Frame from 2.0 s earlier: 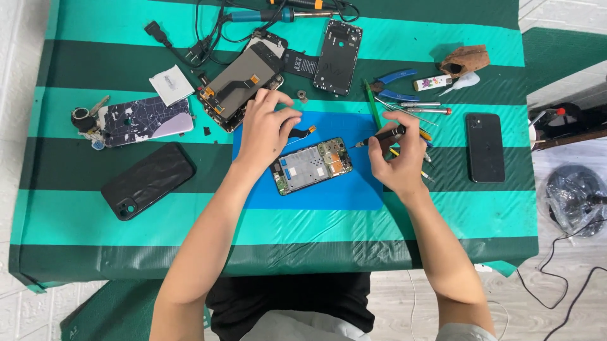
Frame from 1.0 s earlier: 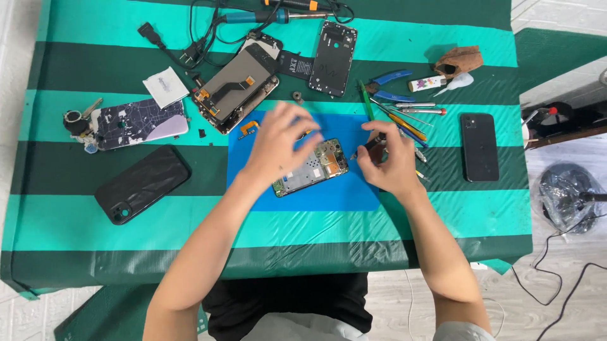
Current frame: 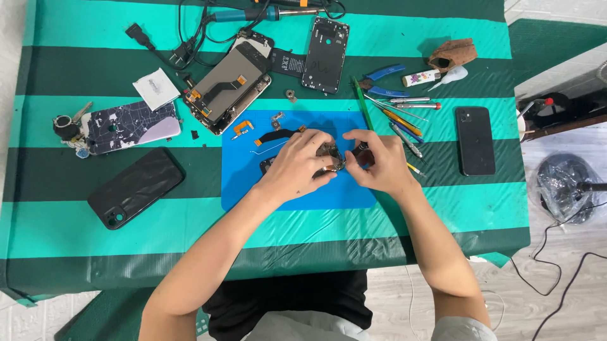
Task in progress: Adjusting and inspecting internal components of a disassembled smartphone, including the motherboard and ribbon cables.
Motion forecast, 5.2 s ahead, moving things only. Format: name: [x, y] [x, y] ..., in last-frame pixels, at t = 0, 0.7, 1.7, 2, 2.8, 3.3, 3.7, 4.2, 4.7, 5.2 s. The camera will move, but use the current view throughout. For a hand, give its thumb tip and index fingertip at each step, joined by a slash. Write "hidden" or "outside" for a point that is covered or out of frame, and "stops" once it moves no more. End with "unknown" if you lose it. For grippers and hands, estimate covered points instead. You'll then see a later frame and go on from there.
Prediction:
black precision screwdriver: [358, 151] [358, 151] [356, 154] [356, 154] [357, 157] [355, 157] [353, 158] [354, 155] [370, 144] [378, 138]
left hand: [332, 171]/[328, 166] [333, 171]/[327, 166] [333, 172]/[328, 165] [332, 172]/[329, 165] [333, 172]/[326, 166] [332, 172]/[328, 165] [332, 173]/[329, 166] [333, 173]/[329, 165] [334, 172]/[331, 160] [318, 139]/[314, 140]
right hand: [345, 148]/[344, 138] [346, 147]/[343, 138] [342, 155]/[342, 144] [343, 151]/[342, 142] [339, 152]/[355, 150] [342, 157]/[350, 153] [334, 158]/[349, 152] [343, 157]/[349, 147] [360, 135]/[370, 132] [367, 129]/[380, 129]

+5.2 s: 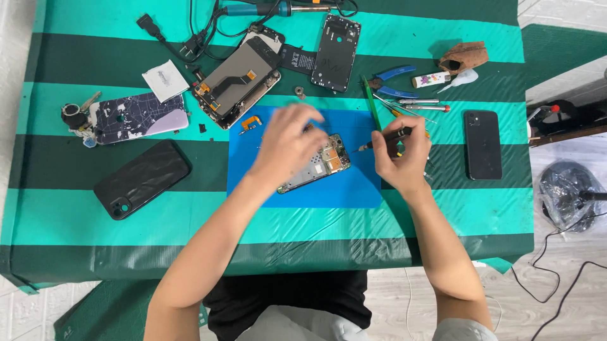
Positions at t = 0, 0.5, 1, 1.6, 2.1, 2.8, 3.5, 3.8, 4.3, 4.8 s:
black precision screwdriver: [386, 138] [380, 140] [369, 139] [370, 140] [368, 139] [369, 138] [370, 137] [374, 136] stops
left hand: [325, 138]/[321, 139] [300, 115]/[297, 113] [306, 120]/[303, 120] [344, 176]/[337, 158] [341, 173]/[337, 159] [343, 172]/[336, 158] [344, 172]/[338, 158] [344, 172]/[339, 157] [346, 169]/[341, 157] [347, 166]/[341, 158]
right hand: [376, 129]/[389, 130] [369, 131]/[379, 130] [358, 135]/[369, 131] [362, 135]/[370, 127] [360, 132]/[368, 126] [362, 134]/[367, 122] [363, 130]/[368, 117] [367, 127]/[373, 116] [364, 128]/[369, 118] [368, 126]/[373, 114]

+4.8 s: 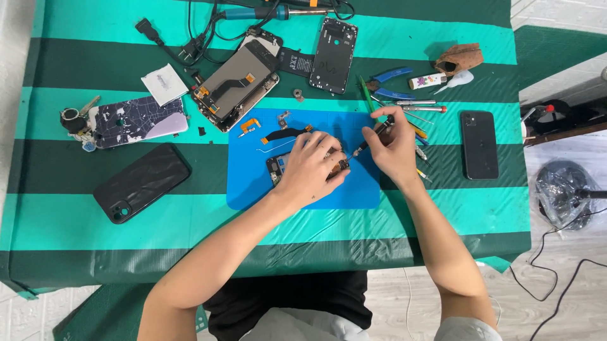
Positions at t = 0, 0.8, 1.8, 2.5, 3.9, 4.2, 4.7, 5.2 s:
black precision screwdriver: [374, 136] [378, 136] [373, 143] [371, 145] [363, 155] stops
left hand: [347, 167]/[341, 159] [303, 122]/[302, 114] [344, 167]/[337, 148] [338, 168]/[336, 148] [335, 169]/[334, 150] stops
right hand: [366, 128]/[372, 115] [370, 128]/[376, 116] [366, 133]/[370, 125] [363, 134]/[367, 131] [349, 150]/[354, 144] [352, 148]/[357, 142] [347, 155]/[349, 141] [361, 159]/[350, 138]

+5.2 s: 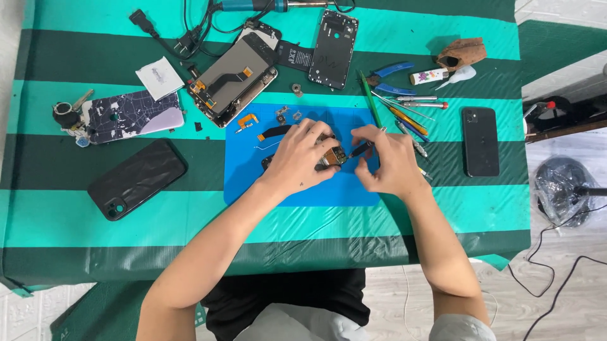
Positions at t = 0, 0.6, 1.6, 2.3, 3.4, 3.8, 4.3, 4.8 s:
black precision screwdriver: [361, 149] [362, 149] [378, 136] [366, 119] [367, 142] [366, 140] [364, 141] [355, 142]
left hand: [335, 165]/[333, 148] [335, 166]/[333, 148] [336, 166]/[333, 147] [337, 174]/[331, 101] [337, 175]/[344, 115] [331, 182]/[346, 124] [332, 188]/[349, 125] [332, 188]/[347, 124]
right hand: [361, 156]/[350, 134] [356, 155]/[352, 133] [372, 141]/[376, 114] [366, 121]/[370, 119] [363, 133]/[365, 125] [356, 133]/[363, 122] [353, 134]/[358, 125] [343, 139]/[346, 134]

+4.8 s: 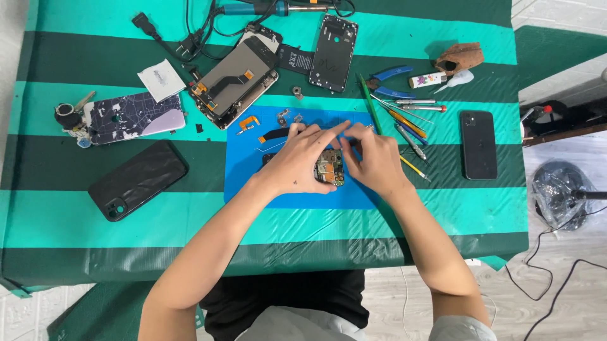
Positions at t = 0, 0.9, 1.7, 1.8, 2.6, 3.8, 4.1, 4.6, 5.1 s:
black precision screwdriver: [355, 143] [357, 141] [359, 138] [357, 140] [355, 140] [350, 137] [354, 136] [369, 123] [366, 118]
left hand: [331, 190]/[346, 125] [331, 190]/[346, 126] [331, 190]/[346, 128] [331, 190]/[347, 128] [332, 189]/[346, 128] [331, 190]/[344, 124] [331, 189]/[345, 121] [332, 190]/[341, 107] [335, 190]/[336, 105]
right hand: [343, 140]/[345, 135] [340, 142]/[355, 132] [350, 143]/[358, 132] [341, 143]/[357, 132] [346, 142]/[348, 129] [350, 146]/[344, 119] [344, 134]/[347, 114] [359, 121]/[375, 112] [355, 119]/[371, 114]

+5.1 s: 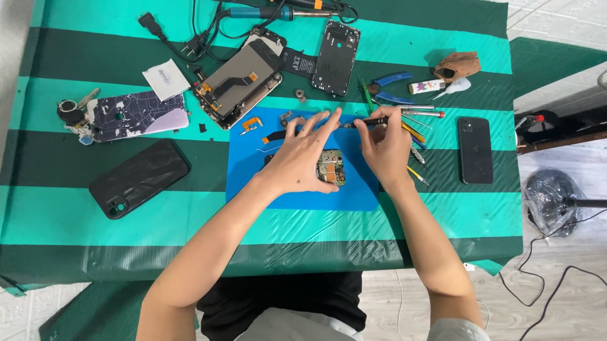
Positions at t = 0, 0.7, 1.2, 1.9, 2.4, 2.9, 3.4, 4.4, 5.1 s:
black precision screwdriver: [368, 122] [376, 121] [372, 143] [375, 140] [371, 140] [370, 139] [363, 146] stops
left hand: [336, 192]/[339, 109] [337, 191]/[340, 110] [340, 188]/[340, 154] [339, 180]/[343, 166] [338, 182]/[334, 163] [338, 179]/[338, 154] [329, 183]/[335, 158] stops
right hand: [357, 122]/[373, 118] [368, 119]/[383, 115] [369, 136]/[369, 123] [370, 142]/[365, 125] [364, 132]/[369, 120] [365, 130]/[372, 121] [352, 142]/[355, 134] [356, 142]/[350, 128] [354, 143]/[350, 130]

